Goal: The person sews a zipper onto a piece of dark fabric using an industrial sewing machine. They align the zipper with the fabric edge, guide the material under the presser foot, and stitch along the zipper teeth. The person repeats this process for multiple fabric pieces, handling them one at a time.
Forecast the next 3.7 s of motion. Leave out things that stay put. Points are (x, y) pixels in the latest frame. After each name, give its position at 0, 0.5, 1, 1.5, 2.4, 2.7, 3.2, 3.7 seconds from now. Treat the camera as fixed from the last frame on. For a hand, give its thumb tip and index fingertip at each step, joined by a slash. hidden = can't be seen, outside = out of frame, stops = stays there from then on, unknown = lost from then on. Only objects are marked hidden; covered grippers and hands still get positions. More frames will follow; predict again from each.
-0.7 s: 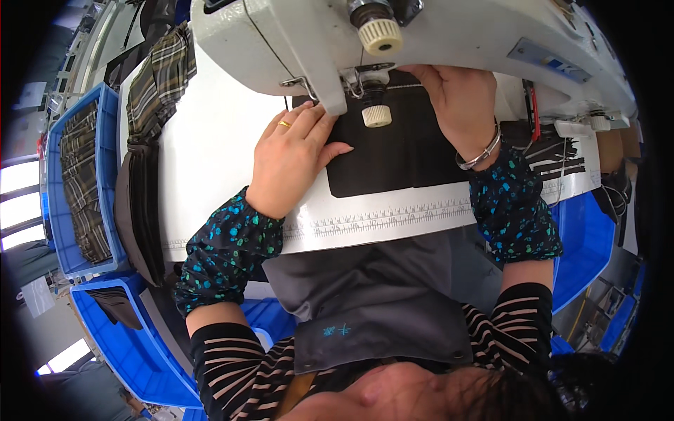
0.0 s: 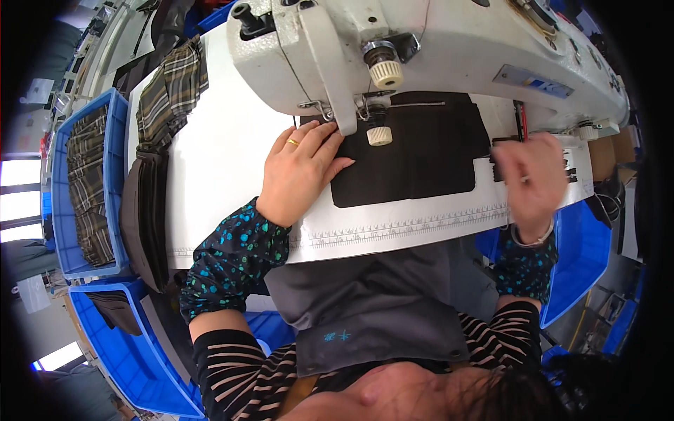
dark fabric panel with zipper: (402, 149) (385, 170) (395, 227) (388, 227) (400, 237) (399, 243) (398, 243) (392, 232)
metal thread snips: hidden hidden hidden hidden (404, 169) (379, 175) (379, 176) (471, 144)
left hand: (349, 164)/(339, 135) (359, 233)/(358, 187) (363, 284)/(367, 247) (358, 281)/(360, 250) (360, 222)/(342, 218) (366, 238)/(349, 231) (362, 239)/(347, 231) (329, 209)/(324, 205)
right hand: (505, 147)/(510, 143) (623, 107)/(621, 104) unknown

